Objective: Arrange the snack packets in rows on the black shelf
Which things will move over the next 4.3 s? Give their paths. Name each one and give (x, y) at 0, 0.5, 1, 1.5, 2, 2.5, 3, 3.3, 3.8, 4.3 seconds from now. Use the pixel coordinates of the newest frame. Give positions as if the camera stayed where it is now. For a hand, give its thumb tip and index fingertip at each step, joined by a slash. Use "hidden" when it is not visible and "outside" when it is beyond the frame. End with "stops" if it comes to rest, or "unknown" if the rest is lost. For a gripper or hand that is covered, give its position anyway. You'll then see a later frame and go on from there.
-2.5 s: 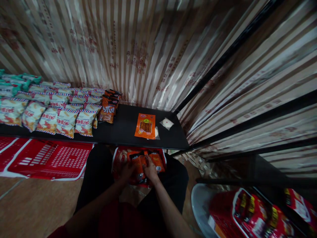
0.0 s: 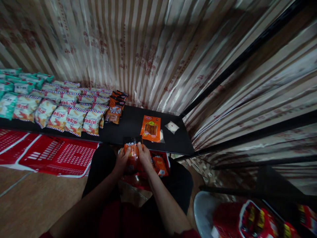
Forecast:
orange snack bag with black top: (132, 152) (131, 149) (129, 143) (130, 142) (130, 139) (130, 136) (128, 137) (127, 137) (126, 138) (128, 142)
left hand: (131, 147)/(131, 149) (132, 151)/(131, 150) (129, 146)/(127, 146) (128, 145)/(126, 142) (127, 144)/(123, 140) (126, 142)/(124, 140) (124, 141)/(126, 141) (124, 141)/(127, 144) (127, 142)/(128, 142) unknown
right hand: (139, 143)/(137, 150) (139, 138)/(136, 144) (136, 145)/(132, 144) (135, 146)/(134, 142) (133, 146)/(134, 140) (131, 145)/(135, 137) (128, 148)/(132, 138) (126, 149)/(130, 139) (128, 149)/(126, 141) (133, 143)/(134, 141)

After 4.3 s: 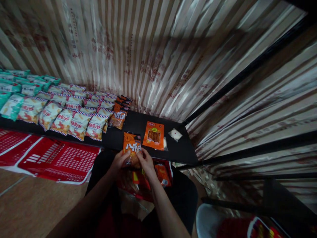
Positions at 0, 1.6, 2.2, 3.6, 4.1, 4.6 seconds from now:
orange snack bag with black top: (132, 149) (125, 132) (120, 128) (115, 122) stops
right hand: (137, 151)/(137, 148) (124, 137)/(128, 134) (119, 133)/(123, 130) (115, 128)/(118, 125) (117, 129)/(121, 124) (117, 131)/(120, 126)

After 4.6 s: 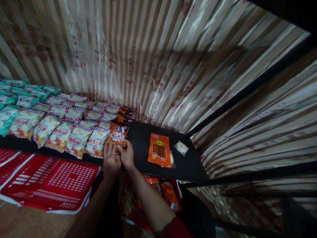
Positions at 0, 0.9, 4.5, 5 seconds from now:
orange snack bag with black top: (169, 196) (169, 196) (139, 189) (139, 191)
left hand: (116, 153)/(117, 143) (122, 158)/(125, 147) unknown
right hand: (119, 146)/(123, 140) (125, 152)/(126, 146) (143, 196)/(142, 185) (144, 192)/(145, 187)

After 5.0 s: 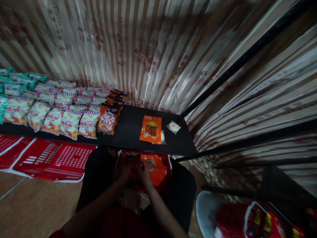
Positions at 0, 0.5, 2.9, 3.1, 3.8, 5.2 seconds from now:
orange snack bag with black top: (133, 165) (132, 166) (142, 157) (141, 159) (137, 160) (139, 149)
right hand: (137, 165)/(138, 161) (138, 166)/(135, 164) (143, 164)/(144, 156) (143, 165)/(143, 157) (141, 168)/(140, 155) (139, 160)/(142, 149)

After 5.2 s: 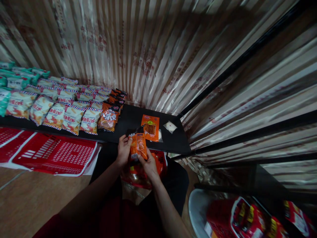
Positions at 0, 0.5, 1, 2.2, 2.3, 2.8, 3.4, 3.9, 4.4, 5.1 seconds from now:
orange snack bag with black top: (138, 145) (137, 144) (134, 143) (129, 140) (128, 140) (129, 141) (125, 132) (116, 125) (108, 124) (108, 120)
right hand: (138, 154)/(141, 145) (136, 154)/(141, 143) (133, 157)/(138, 142) (125, 164)/(128, 149) (127, 161)/(128, 149) (133, 147)/(135, 142) (125, 141)/(127, 135) (114, 132)/(119, 127) (108, 130)/(113, 124) (109, 131)/(112, 122)

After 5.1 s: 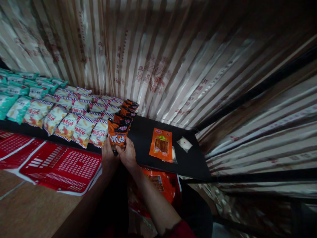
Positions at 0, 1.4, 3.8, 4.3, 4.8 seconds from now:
right hand: (118, 147)/(122, 137) (134, 121)/(134, 118) unknown

